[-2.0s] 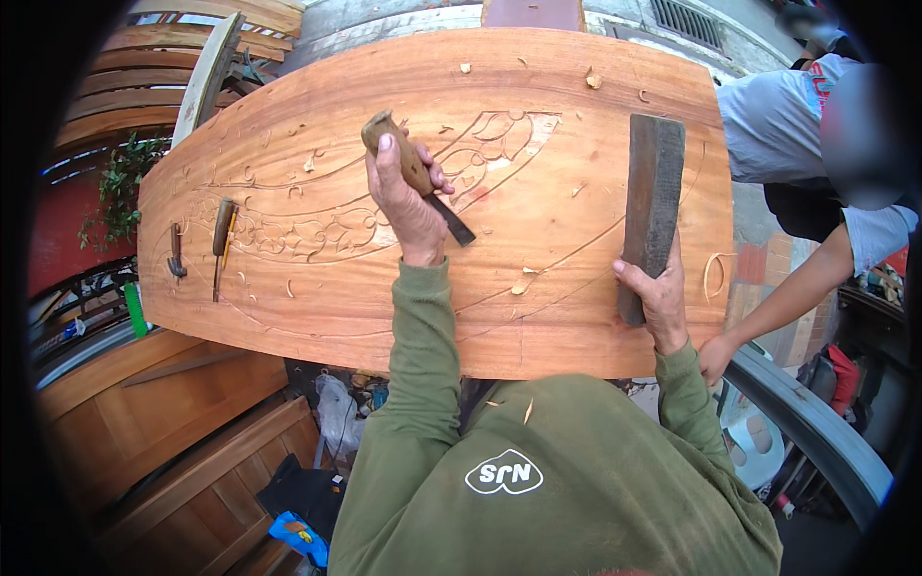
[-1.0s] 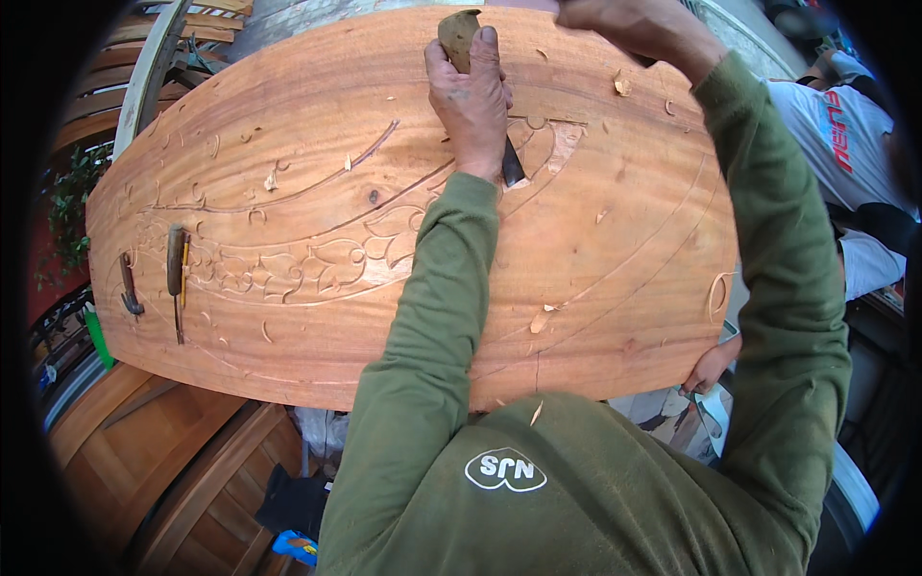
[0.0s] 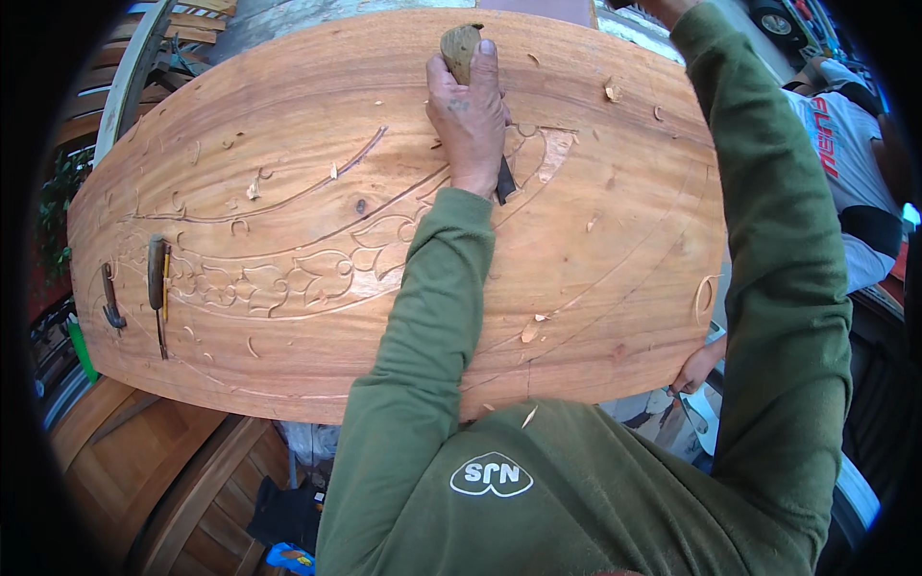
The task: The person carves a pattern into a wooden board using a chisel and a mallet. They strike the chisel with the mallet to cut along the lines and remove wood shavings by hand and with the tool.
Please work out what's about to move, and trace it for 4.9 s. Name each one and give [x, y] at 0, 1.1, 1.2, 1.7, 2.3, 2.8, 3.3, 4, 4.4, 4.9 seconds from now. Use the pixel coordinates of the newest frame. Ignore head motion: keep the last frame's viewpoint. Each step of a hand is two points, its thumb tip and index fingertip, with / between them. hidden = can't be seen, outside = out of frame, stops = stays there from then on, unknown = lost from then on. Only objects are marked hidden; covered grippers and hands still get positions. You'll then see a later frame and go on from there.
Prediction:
wide flat chisel with worn wooden handle: [484, 115] [496, 107] [502, 110] [501, 110] [515, 120] [484, 104] [491, 105] [503, 111] [508, 116] [519, 116]
dark wooden block mallet: hidden [629, 40] [515, 9] [550, 7] [591, 7] [664, 23] [556, 8] [547, 12] [583, 11] [651, 56]
left hand: [488, 46]/[482, 67] [501, 39]/[491, 60] [512, 45]/[498, 64] [510, 46]/[500, 67] [488, 47]/[532, 69] [479, 24]/[487, 41] [509, 37]/[499, 60] [525, 44]/[520, 67] [533, 49]/[523, 72] [549, 53]/[535, 71]
right hand: outside [580, 7]/outside [605, 22]/outside [588, 6]/outside [610, 45]/outside [639, 23]/outside [606, 47]/outside [608, 54]/outside [612, 44]/outside [637, 47]/outside

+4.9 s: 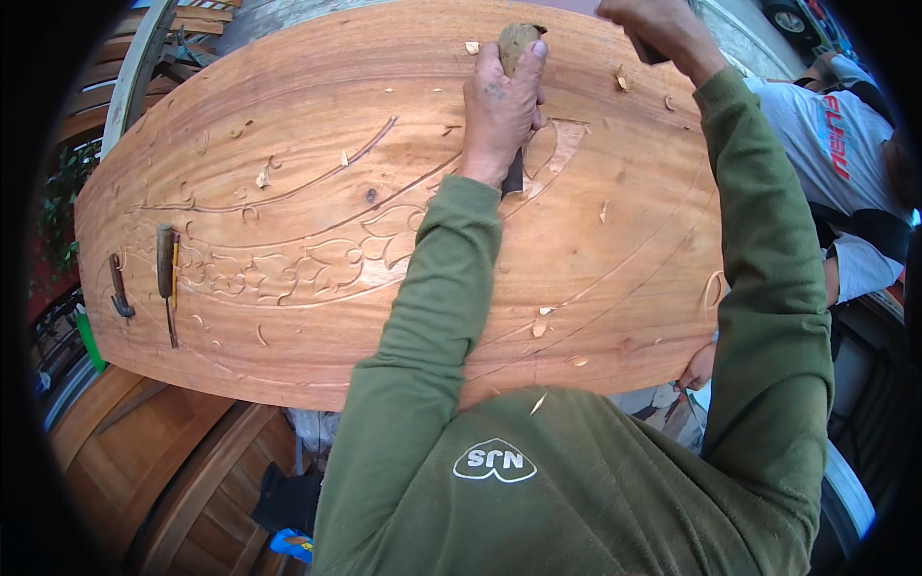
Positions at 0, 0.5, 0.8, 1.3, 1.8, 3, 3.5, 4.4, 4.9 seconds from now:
wide flat chisel with worn wooden handle: [517, 109] [495, 116] [456, 142] [472, 108] [473, 115] [468, 111] [478, 111] [438, 139] [243, 276]
dark wooden block mallet: [647, 48] [540, 13] [536, 17] [652, 30] hidden [655, 15] outside [632, 46] [626, 299]
left hand: [545, 46]/[532, 65] [514, 54]/[504, 77] [399, 76]/[472, 81] [461, 36]/[462, 57] [476, 56]/[463, 71] [455, 43]/[447, 60] [476, 49]/[464, 70] [401, 57]/[438, 64] [262, 239]/[228, 221]
right hand: [633, 38]/outside [582, 47]/outside [590, 66]/outside outside [558, 20]/outside outside [563, 25]/outside [617, 129]/[647, 47] [622, 347]/[669, 308]

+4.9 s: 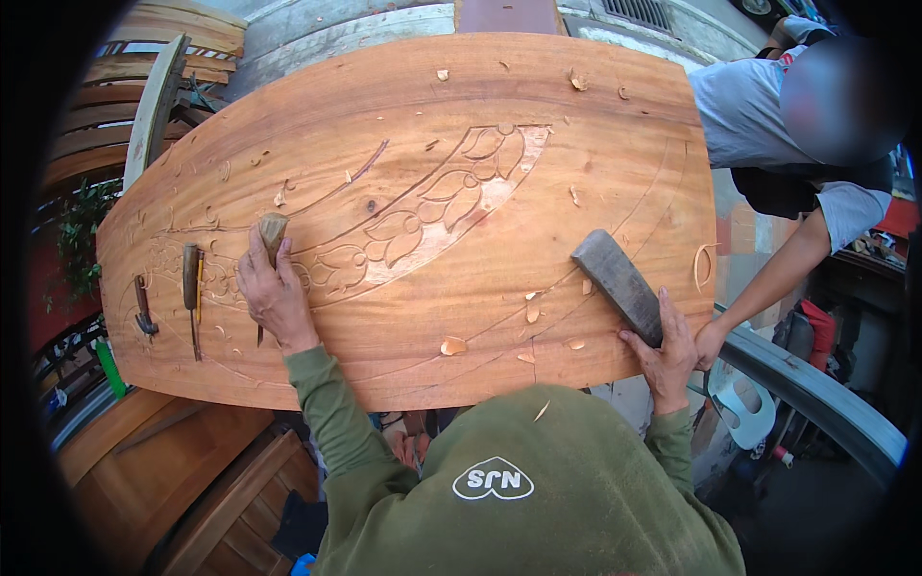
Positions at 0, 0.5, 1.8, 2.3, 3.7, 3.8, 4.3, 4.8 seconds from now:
dark wooden block mallet: [624, 288] [624, 286] [624, 295] [620, 279] [609, 271] stops
left hand: [285, 243]/[255, 225] [277, 231]/[241, 226] stops
right hand: [625, 335]/[664, 288] [626, 324]/[662, 285] [636, 290]/[654, 259] [629, 243]/[637, 225] [574, 162]/[584, 133] stops

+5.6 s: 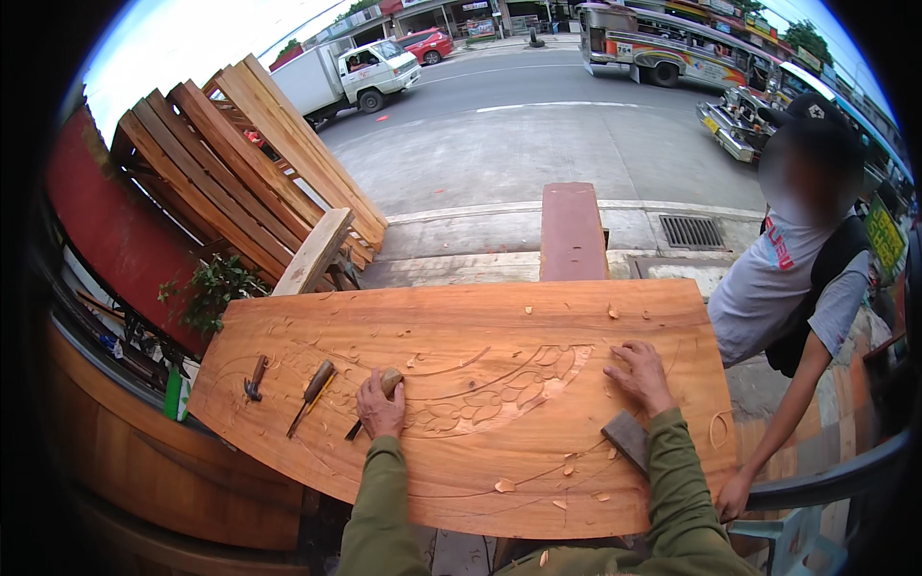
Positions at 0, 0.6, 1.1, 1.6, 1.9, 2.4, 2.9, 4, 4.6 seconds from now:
wide flat chisel with worn wooden handle: [373, 405] [374, 404] [373, 406] [374, 412] [376, 414] [466, 371] [509, 348] [520, 353] [521, 353]
dark wooden block mallet: [634, 445] [634, 445] [634, 445] [649, 456] [647, 465] [657, 442] [674, 401] hidden [524, 279]
left hand: [399, 386]/[375, 369] [398, 386]/[376, 372] [397, 385]/[374, 371] [394, 396]/[379, 380] [393, 394]/[377, 376] [451, 330]/[453, 333] [499, 300]/[499, 310] [520, 310]/[511, 317] [523, 309]/[515, 318]
right hand: [608, 370]/[617, 350] [605, 373]/[613, 351] [608, 368]/[617, 350] [623, 447]/[649, 408] [646, 496]/[679, 463] [652, 474]/[669, 456] [640, 450]/[650, 434] [542, 262]/[510, 228] [568, 287]/[530, 260]

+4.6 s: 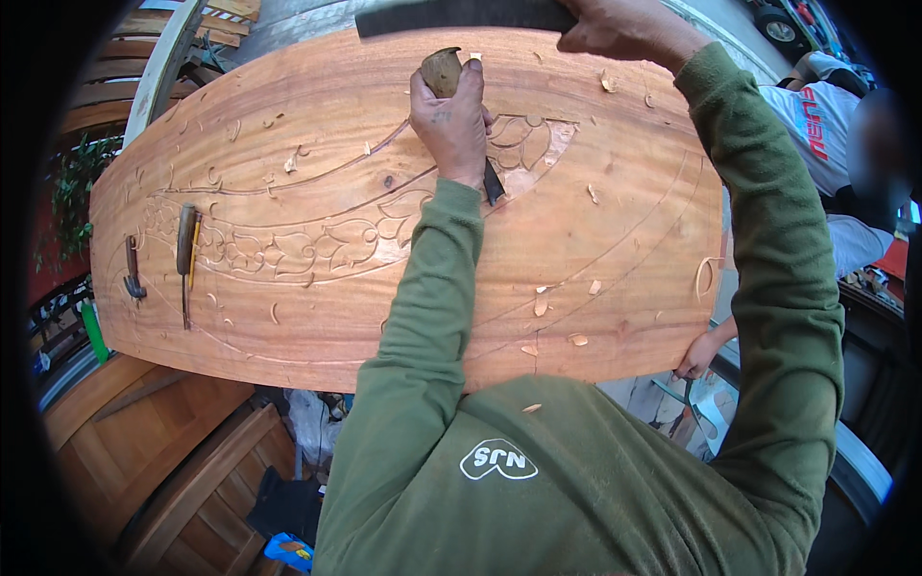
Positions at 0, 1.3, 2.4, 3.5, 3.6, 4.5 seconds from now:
dark wooden block mallet: [483, 13] [470, 28] [568, 19] [479, 29] [472, 30] hidden
right hand: [570, 39]/outside [571, 56]/outside [562, 35]/outside [550, 19]/outside [559, 36]/outside [535, 4]/outside

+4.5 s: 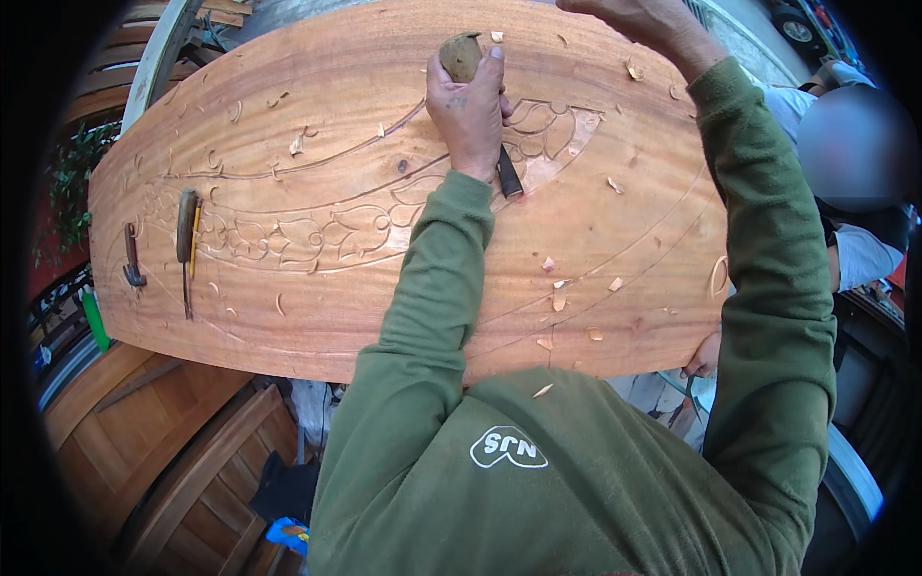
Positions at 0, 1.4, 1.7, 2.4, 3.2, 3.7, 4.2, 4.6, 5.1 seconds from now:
wide flat chisel with worn wooden handle: [487, 120] [412, 174] [419, 171] stops
left hand: [498, 52]/[480, 59] [401, 101]/[405, 108] [416, 98]/[417, 104] [426, 97]/[419, 97] [437, 102]/[428, 94] stops

